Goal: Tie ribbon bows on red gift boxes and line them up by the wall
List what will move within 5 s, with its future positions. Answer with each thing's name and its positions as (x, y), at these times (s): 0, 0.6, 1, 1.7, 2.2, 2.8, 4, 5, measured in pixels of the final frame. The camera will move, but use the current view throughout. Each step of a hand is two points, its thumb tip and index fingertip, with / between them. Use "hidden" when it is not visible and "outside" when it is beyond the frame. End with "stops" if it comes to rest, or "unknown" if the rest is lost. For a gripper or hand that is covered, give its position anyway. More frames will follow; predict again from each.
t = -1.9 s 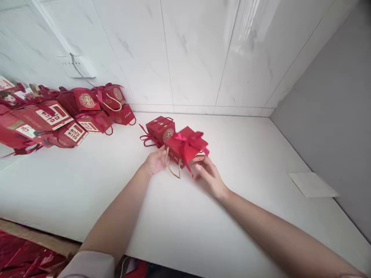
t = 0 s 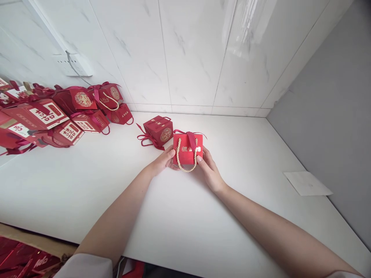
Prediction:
left hand: (174, 149)/(184, 145) (174, 149)/(184, 145) (174, 148)/(185, 144) (171, 143)/(175, 137) (174, 147)/(181, 141) stops
right hand: (199, 156)/(195, 144) (199, 156)/(196, 145) (199, 156)/(196, 145) (195, 162)/(204, 142) (197, 158)/(196, 143) stops

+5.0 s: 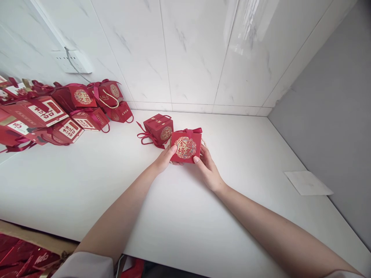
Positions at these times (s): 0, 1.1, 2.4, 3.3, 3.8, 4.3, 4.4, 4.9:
left hand: (175, 144)/(181, 141) (176, 145)/(185, 159) (178, 145)/(186, 153) (187, 166)/(189, 158) (183, 172)/(188, 162) (184, 176)/(193, 158) (184, 177)/(193, 159) (183, 177)/(190, 162)
right hand: (196, 157)/(196, 142) (197, 155)/(195, 144) (196, 156)/(197, 144) (186, 170)/(200, 140) (186, 173)/(199, 141) (185, 175)/(199, 140) stops

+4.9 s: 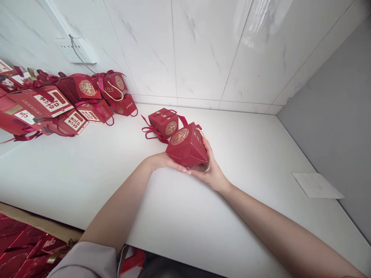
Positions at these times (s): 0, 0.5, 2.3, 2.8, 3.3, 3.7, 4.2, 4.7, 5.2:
red gift box with ribbon bow and gold rope handles: (187, 145) (187, 145) (187, 145) (188, 145) (196, 137) (191, 138) stops
right hand: (190, 173)/(203, 136) (188, 174)/(204, 136) (190, 171)/(203, 136) (195, 165)/(204, 136) (204, 155)/(210, 137) stops

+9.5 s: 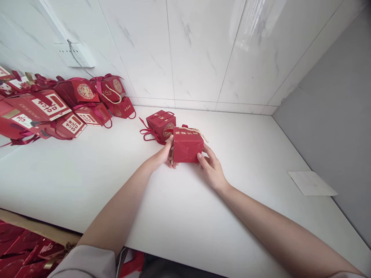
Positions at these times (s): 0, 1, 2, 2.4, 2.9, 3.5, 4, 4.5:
red gift box with ribbon bow and gold rope handles: (188, 145) (187, 140) (183, 133) (188, 137) (192, 146) (192, 146) (190, 147) (185, 148)
right hand: (199, 154)/(200, 141) (201, 155)/(199, 143) (218, 148)/(223, 141) (200, 155)/(208, 136) (201, 151)/(200, 137) (208, 146)/(200, 140) (206, 148)/(198, 141) (201, 152)/(196, 143)

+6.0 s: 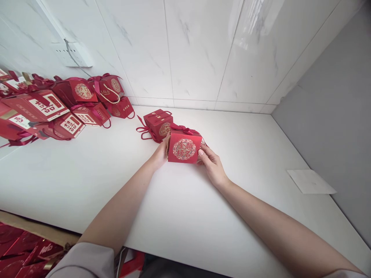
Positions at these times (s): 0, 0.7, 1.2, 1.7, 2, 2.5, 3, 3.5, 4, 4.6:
red gift box with ribbon bow and gold rope handles: (184, 147) (185, 147) (185, 147) (187, 173) (196, 183) (199, 188) (182, 143) (186, 142) stops
left hand: (173, 134)/(182, 137) (173, 134)/(182, 136) (173, 133)/(183, 137) (187, 151)/(190, 152) (184, 146)/(194, 150) (187, 205)/(212, 162) (184, 155)/(168, 122) (187, 158)/(179, 129) (186, 156)/(177, 133) (186, 156)/(177, 132)
right hand: (200, 150)/(195, 143) (200, 151)/(195, 143) (200, 151)/(195, 143) (203, 149)/(204, 144) (205, 148)/(204, 145) (209, 146)/(205, 145) (210, 147)/(208, 142) (199, 153)/(196, 141) stops

